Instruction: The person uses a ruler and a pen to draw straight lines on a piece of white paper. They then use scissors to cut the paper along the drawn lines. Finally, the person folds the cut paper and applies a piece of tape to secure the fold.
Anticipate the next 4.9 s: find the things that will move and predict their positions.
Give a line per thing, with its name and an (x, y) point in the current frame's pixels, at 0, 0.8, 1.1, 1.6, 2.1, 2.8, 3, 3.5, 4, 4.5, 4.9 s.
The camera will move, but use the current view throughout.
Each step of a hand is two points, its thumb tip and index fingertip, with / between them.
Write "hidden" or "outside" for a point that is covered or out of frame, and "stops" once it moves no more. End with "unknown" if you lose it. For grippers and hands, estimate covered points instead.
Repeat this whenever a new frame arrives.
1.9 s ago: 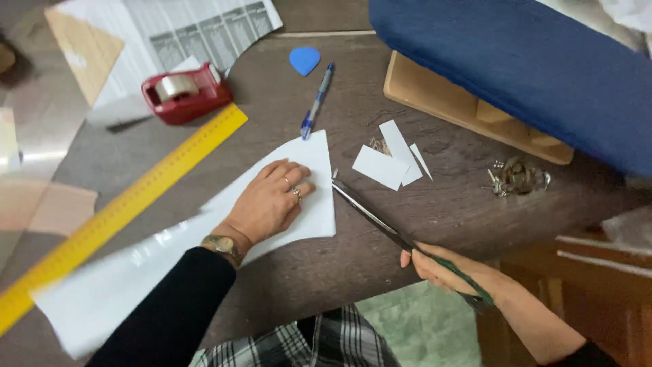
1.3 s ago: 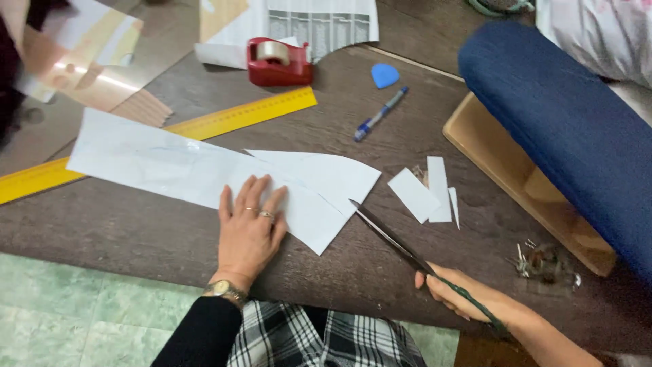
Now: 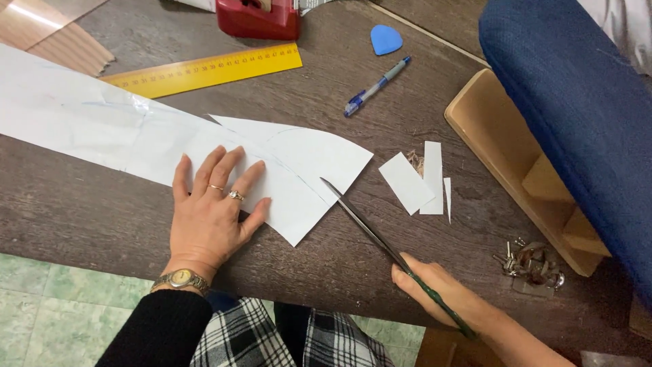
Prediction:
green-handled tailor scissors: (401, 265) (401, 259) (404, 256) (390, 238) (391, 233) (387, 220) (377, 211) (377, 204) (362, 193) (347, 182) (345, 181)
long curved white paper pattern: (163, 143) (156, 136) (154, 136) (143, 136) (139, 135) (122, 135) (119, 135) (115, 135) (116, 136) (109, 138) (104, 136)
left hand: (267, 197)/(259, 165) (267, 198)/(259, 165) (268, 198)/(259, 164) (267, 199)/(258, 164) (268, 201)/(256, 164) (266, 200)/(255, 165) (265, 200)/(252, 165) (265, 200)/(248, 166) (263, 202)/(248, 167) (262, 201)/(239, 175) (261, 200)/(238, 176)
right hand: (391, 269)/(404, 288) (393, 266)/(411, 282) (397, 265)/(411, 281) (385, 248)/(382, 259) (385, 244)/(391, 255) (378, 228)/(391, 243) (366, 220)/(388, 231) (369, 216)/(389, 227) (351, 199)/(376, 216) (332, 184)/(357, 204) (332, 182)/(354, 204)

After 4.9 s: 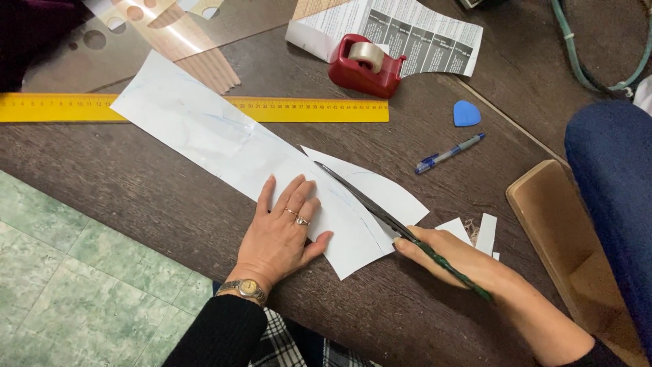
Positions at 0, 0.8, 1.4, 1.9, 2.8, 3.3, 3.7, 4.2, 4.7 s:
green-handled tailor scissors: (405, 233) (424, 256) (544, 355) (531, 320) (523, 297) (537, 311) stops
long curved white paper pattern: (253, 161) (254, 162) (250, 198) (253, 204) stops
pointed white paper offcut: (379, 190) (379, 190) (379, 190) (379, 190) (405, 196) (448, 201) (484, 268) (500, 234) (492, 232)
bunch of white paper scraps: (472, 234) (472, 234) (472, 234) (472, 234) (472, 234) (472, 234) (472, 234) (457, 243) (450, 243)
left hand: (329, 233)/(314, 205) (334, 234)/(318, 203) (345, 252)/(348, 216) (351, 300)/(361, 281) (370, 182)/(383, 158) (418, 175)/(416, 171) (485, 230)/(484, 226) (410, 224)/(411, 208) (414, 216)/(408, 207)
right hand: (397, 233)/(410, 257) (412, 266)/(443, 281) (515, 366)/(536, 361) (514, 347)/(538, 324) (508, 326)/(532, 307) (507, 281)/(512, 277) (508, 279)/(515, 277) (468, 263)/(507, 259) (465, 261)/(501, 256)

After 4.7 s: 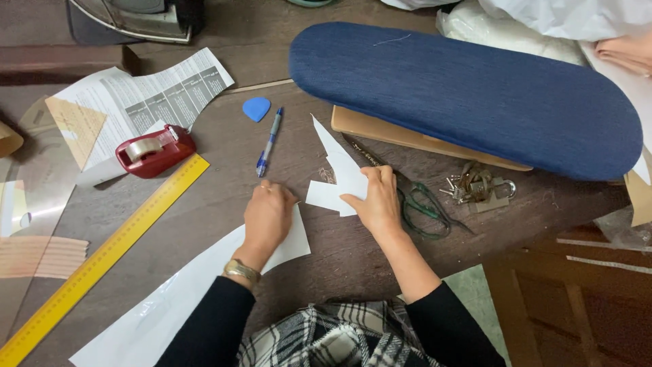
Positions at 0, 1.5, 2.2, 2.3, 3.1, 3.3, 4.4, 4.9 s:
bunch of white paper scraps: (329, 196) (330, 195) (321, 173) (323, 175) (341, 181) (354, 179) (351, 190) (366, 189)
left hand: (291, 203)/(282, 201) (304, 201)/(300, 199) (342, 183)/(328, 191) (339, 180)/(326, 192) (349, 204)/(352, 206) (358, 207)/(356, 197) (350, 225)/(348, 231) (219, 260)/(208, 243)
right hand: (344, 200)/(364, 174) (345, 199)/(364, 172) (338, 197)/(338, 199) (337, 201)/(336, 203) (334, 184)/(332, 183) (351, 175)/(350, 178) (335, 171)/(333, 172) (352, 167)/(355, 202)

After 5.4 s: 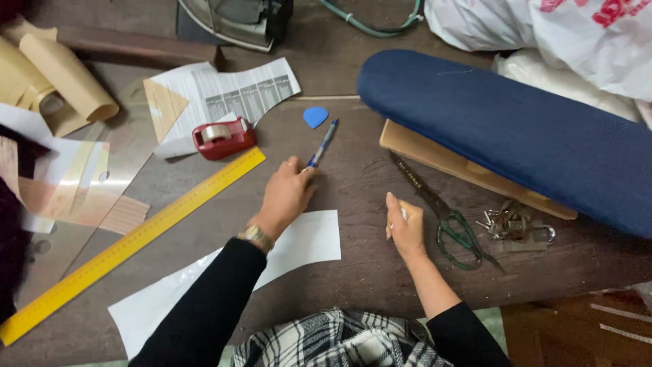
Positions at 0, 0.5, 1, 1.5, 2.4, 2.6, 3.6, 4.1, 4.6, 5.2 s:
long curved white paper pattern: (219, 270) (235, 272) (251, 241) (284, 219) (269, 257) (274, 254) (270, 269) (283, 276) (262, 267) (239, 257)
bunch of white paper scraps: (404, 213) (407, 207) (407, 207) (418, 194) (381, 210) (391, 216) (389, 227) (393, 228) (383, 217) (373, 166)
left hand: (314, 189)/(314, 176) (283, 241)/(277, 212) (272, 210)/(263, 199) (254, 219)/(239, 221) (255, 233)/(267, 223) (256, 234)/(268, 224) (314, 235)/(323, 209) (320, 247)/(324, 219) (255, 254)/(253, 241) (246, 224)/(244, 210)
right hand: (389, 194)/(390, 226) (391, 192)/(385, 207) (392, 193)/(389, 214) (402, 181)/(400, 205) (356, 217)/(359, 222) (360, 219)/(365, 222) (357, 237)/(370, 239) (356, 236)/(365, 235) (357, 221)/(364, 221) (354, 166)/(370, 162)

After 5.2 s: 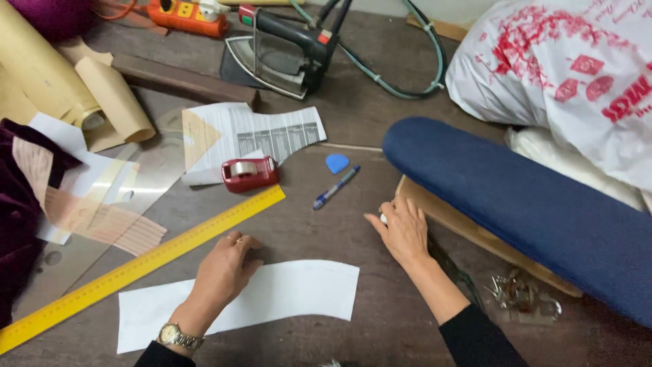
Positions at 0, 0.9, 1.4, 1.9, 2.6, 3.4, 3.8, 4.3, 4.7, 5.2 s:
bunch of white paper scraps: (385, 218) (395, 228) stops
piece of clear tape: hidden (283, 160) (290, 165) (328, 248) (340, 283) (340, 280) (338, 272) stops
left hand: (257, 263)/(256, 248) (256, 188)/(248, 159) (260, 191)/(243, 148) (321, 245)/(315, 245) (330, 283)/(324, 283) (322, 275)/(316, 263) (318, 269)/(313, 260) stops
right hand: (369, 218)/(384, 216) (292, 165)/(301, 160) (306, 173)/(310, 175) (341, 254)/(342, 250) (352, 291)/(355, 286) (356, 287)/(358, 281) (354, 279)/(363, 263) (354, 275)/(366, 266) stops

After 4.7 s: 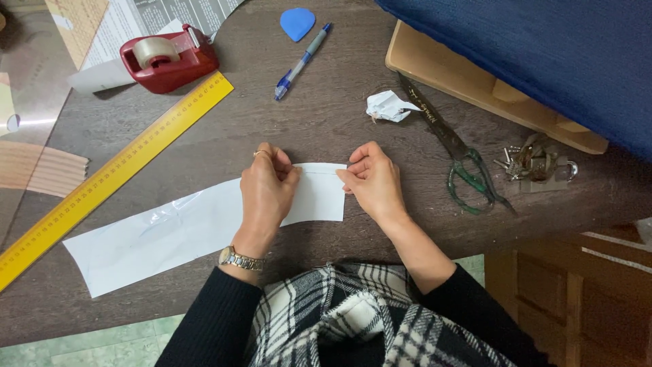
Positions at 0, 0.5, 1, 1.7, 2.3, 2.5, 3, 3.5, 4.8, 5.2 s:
long curved white paper pattern: (204, 221) (204, 221) (204, 221) (204, 221) (201, 221) (200, 221) (201, 220) (206, 222) (211, 234) (216, 236)
left hand: (296, 173)/(286, 167) (295, 174)/(285, 168) (296, 175)/(286, 170) (297, 175)/(291, 169) (320, 186)/(332, 173) (317, 190)/(332, 173) (275, 199)/(287, 168) (255, 200)/(238, 170) (253, 220)/(246, 211) (250, 218)/(246, 209)
right hand: (342, 173)/(355, 162) (342, 173)/(354, 163) (341, 174)/(353, 166) (343, 173)/(352, 167) (345, 173)/(353, 167) (348, 170)/(354, 167) (343, 174)/(353, 168) (348, 170)/(356, 164) (327, 192)/(327, 202) (331, 190)/(333, 200)

